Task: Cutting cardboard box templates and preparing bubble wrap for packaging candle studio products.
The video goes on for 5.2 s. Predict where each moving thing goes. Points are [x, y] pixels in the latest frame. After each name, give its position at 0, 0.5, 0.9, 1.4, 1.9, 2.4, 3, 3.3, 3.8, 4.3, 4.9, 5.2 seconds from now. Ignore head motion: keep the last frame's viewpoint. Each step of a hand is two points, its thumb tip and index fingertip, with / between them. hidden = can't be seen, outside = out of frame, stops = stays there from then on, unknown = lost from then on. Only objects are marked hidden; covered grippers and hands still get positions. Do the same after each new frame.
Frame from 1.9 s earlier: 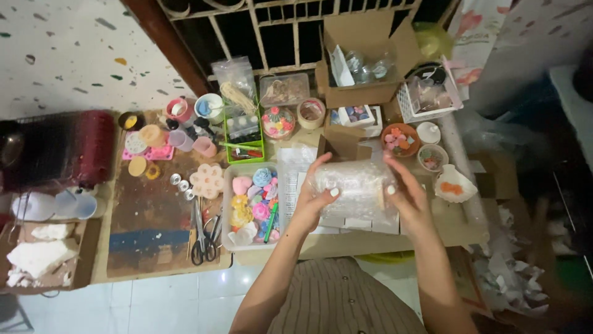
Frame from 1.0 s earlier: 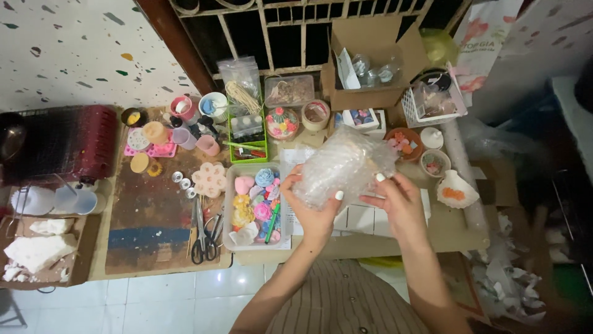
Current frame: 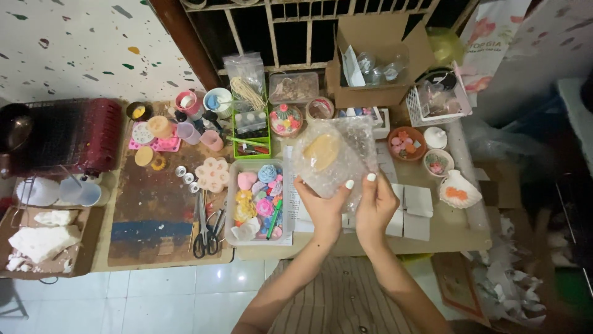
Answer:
clear glass jar: [324, 165] [327, 169] [328, 172] [334, 167] [317, 172] [342, 183] [355, 183] [374, 164] [325, 179] [328, 196] [334, 195] [389, 196]
round wooden lid: [321, 151] [318, 144] [317, 147] [334, 140] [314, 146] [336, 160] [355, 180] [375, 155] [322, 156] [328, 175] [338, 176] [395, 180]
long bubble wrap sheet: [337, 163] [349, 176] [360, 183] [356, 177] [372, 178] [360, 183] [369, 167] [389, 155] [361, 182] [362, 196] [367, 197] [351, 198]
bubble wrap pouch: hidden hidden hidden hidden hidden hidden hidden hidden hidden [328, 199] [333, 197] [387, 198]
left hand: [349, 185]/[310, 168] [309, 181]/[321, 169] [310, 183]/[322, 170] [331, 174]/[324, 156] [293, 174]/[328, 166] [307, 180]/[335, 169] [335, 151]/[345, 154] [356, 173]/[349, 144] [305, 173]/[326, 172] [310, 184]/[320, 183] [311, 179]/[318, 170] [303, 181]/[305, 181]
right hand: [370, 177]/[366, 171] [410, 161]/[401, 158] [384, 170]/[390, 164] [365, 175]/[375, 165] [444, 156]/[442, 156] [362, 180]/[365, 167] [350, 200]/[377, 173] [355, 188]/[390, 171] [393, 177]/[407, 168] [413, 187]/[418, 183] [328, 189]/[345, 177] [393, 204]/[385, 191]

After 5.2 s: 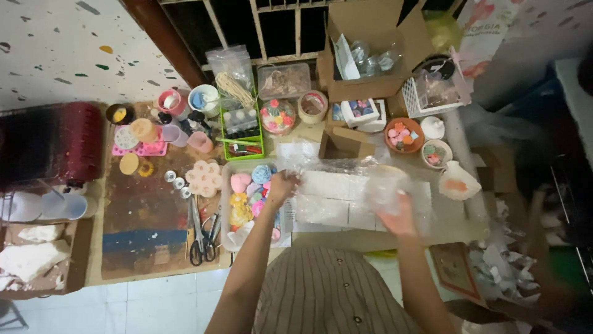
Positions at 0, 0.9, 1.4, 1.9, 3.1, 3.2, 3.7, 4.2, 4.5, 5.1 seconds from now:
clear glass jar: [385, 189] [364, 191] [355, 181] [347, 174] [334, 168] [337, 169] [333, 170] [328, 164] [331, 169] [340, 174]
round wooden lid: [391, 173] [373, 181] [363, 175] [371, 188] [365, 192] [362, 197] [364, 202] stops
long bubble wrap sheet: [347, 195] [372, 204] stops
bubble wrap pouch: [385, 192] [354, 198] [340, 185] [344, 174] [334, 167] [337, 167] [335, 171] [336, 163] [335, 169] [336, 173]
left hand: [297, 178]/[299, 177] [333, 170]/[354, 161] [320, 170]/[335, 159] [313, 162]/[317, 155] [304, 147]/[333, 143] [304, 148]/[333, 145] [309, 157]/[326, 154] [297, 156]/[313, 152] [299, 157]/[313, 154] [301, 160]/[316, 160]
right hand: [390, 197]/[382, 184] [360, 215]/[403, 177] [344, 205]/[380, 159] [349, 207]/[382, 159] [356, 211]/[368, 181] [353, 213]/[369, 184] [360, 180]/[363, 172] [351, 180]/[358, 169] [361, 190]/[351, 180] [358, 190]/[363, 178]

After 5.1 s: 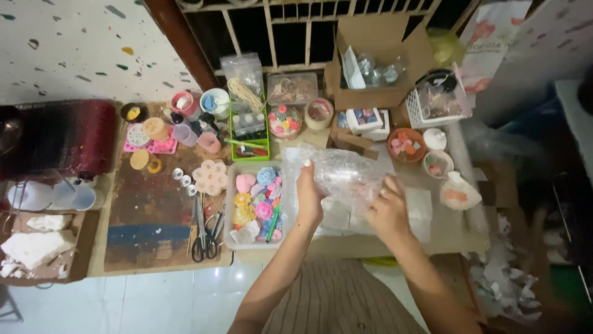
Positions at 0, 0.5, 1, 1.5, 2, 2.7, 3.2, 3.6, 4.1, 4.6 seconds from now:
clear glass jar: [345, 177] [346, 180] [404, 161] [410, 152] [396, 150] [395, 163] [253, 192] [166, 172] [170, 154] [224, 164]
bubble wrap pouch: [341, 175] [337, 175] [343, 136] [359, 153] [337, 162] stops
pink heart-shaped candle: [245, 183] [245, 183] [245, 183] [245, 183] [245, 183] [245, 183] [245, 183] [240, 177] [229, 169] [203, 151]
left hand: [308, 162]/[322, 163] [298, 159]/[306, 170] [341, 154]/[315, 150] [346, 155]/[317, 132] [364, 147]/[396, 140] [365, 168]/[381, 150] [222, 189]/[251, 158] [129, 189]/[165, 158] [128, 160]/[171, 142] [187, 155]/[230, 145]
right hand: [362, 193]/[367, 182] [370, 194]/[367, 188] [412, 188]/[410, 183] [428, 171]/[426, 163] [420, 171]/[450, 159] [408, 181]/[428, 160] [317, 189]/[313, 180] [242, 185]/[245, 169] [240, 172]/[247, 166] [232, 177]/[225, 123]

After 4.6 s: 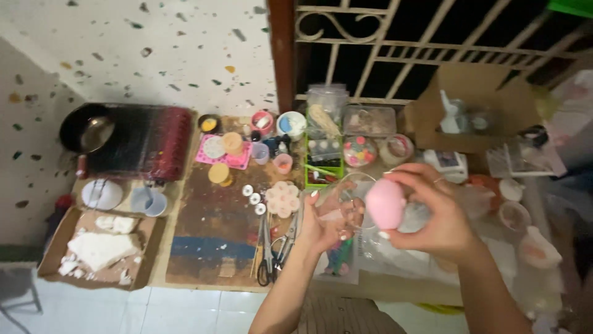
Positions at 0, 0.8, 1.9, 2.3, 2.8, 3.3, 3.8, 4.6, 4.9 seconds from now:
clear glass jar: [347, 204] [365, 215] [366, 216] [317, 206] [265, 214] [285, 206] [357, 226] [423, 240] [442, 238]
round wooden lid: [447, 263] [447, 263] [447, 263] [447, 263] [447, 263] [447, 263] [447, 263] [448, 251] [489, 259]
pink heart-shaped candle: [385, 204] [392, 221] [395, 209] [367, 182] [314, 208] hidden hidden [329, 213] [329, 213]
left hand: [314, 191]/[350, 184] [343, 196]/[380, 189] [333, 197]/[359, 212] [288, 198]/[315, 202] [243, 207]/[280, 202] [254, 204]/[291, 199] [342, 216]/[361, 203] [404, 230]/[426, 218] [414, 232]/[434, 222]
right hand: [391, 229]/[393, 175] [393, 250]/[402, 198] [405, 226]/[398, 186] [383, 194]/[364, 177] [306, 217]/[321, 196] [311, 209]/[317, 203] [408, 235]/[416, 222] [438, 260]/[459, 240] [516, 250]/[523, 230]

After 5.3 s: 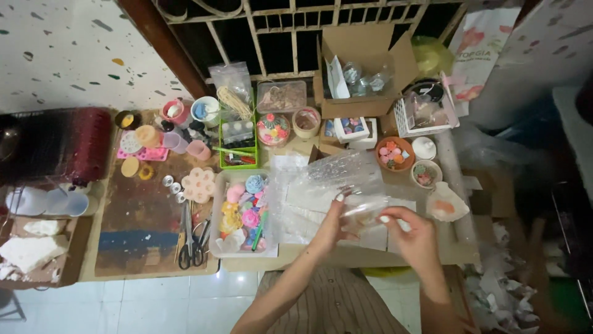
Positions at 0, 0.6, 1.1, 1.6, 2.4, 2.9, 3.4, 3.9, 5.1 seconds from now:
clear glass jar: [359, 210] [368, 176] [356, 186] [342, 185] [349, 210] [353, 186] [358, 192] [356, 208] [340, 194]
bubble wrap pouch: [335, 180] [326, 180] [312, 189] [314, 188] [316, 177] [346, 161] [352, 178] [351, 191] [354, 185]
left hand: [336, 199]/[349, 193] [292, 182]/[295, 178] [343, 212]/[340, 172] [339, 194]/[328, 172] [359, 213]/[359, 206] [342, 197]/[323, 156] [350, 216]/[348, 208] [311, 179]/[322, 144] [315, 193]/[333, 183]
right hand: [384, 220]/[381, 214] [384, 178]/[381, 177] [369, 185]/[366, 185] [353, 191]/[350, 190] [357, 201]/[352, 197] [364, 201]/[355, 193] [379, 201]/[368, 187] [356, 226]/[355, 215] [335, 216]/[355, 197]

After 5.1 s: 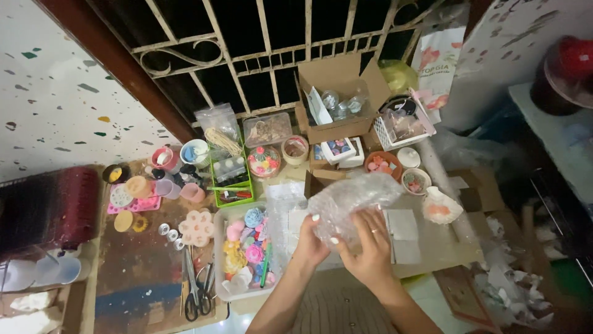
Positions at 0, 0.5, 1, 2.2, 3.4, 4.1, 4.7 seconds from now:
clear glass jar: [341, 213] [344, 227] [345, 239] [333, 231] [331, 237] [347, 234] [330, 263]
round wooden lid: hidden hidden hidden [356, 234] [346, 235] [348, 256] [332, 268]
bubble wrap pouch: [352, 202] [348, 222] [347, 235] [327, 230] [320, 237] [346, 225] [328, 249]
left hand: [316, 216]/[331, 204] [318, 218]/[340, 208] [329, 228]/[344, 218] [313, 224]/[331, 215] [302, 228]/[326, 220] [343, 259]/[331, 207] [324, 256]/[312, 246]
right hand: [341, 235]/[357, 214] [379, 239]/[390, 220] [358, 238]/[354, 231] [346, 250]/[351, 206] [364, 240]/[354, 218] [352, 261]/[363, 206] [336, 266]/[336, 238]

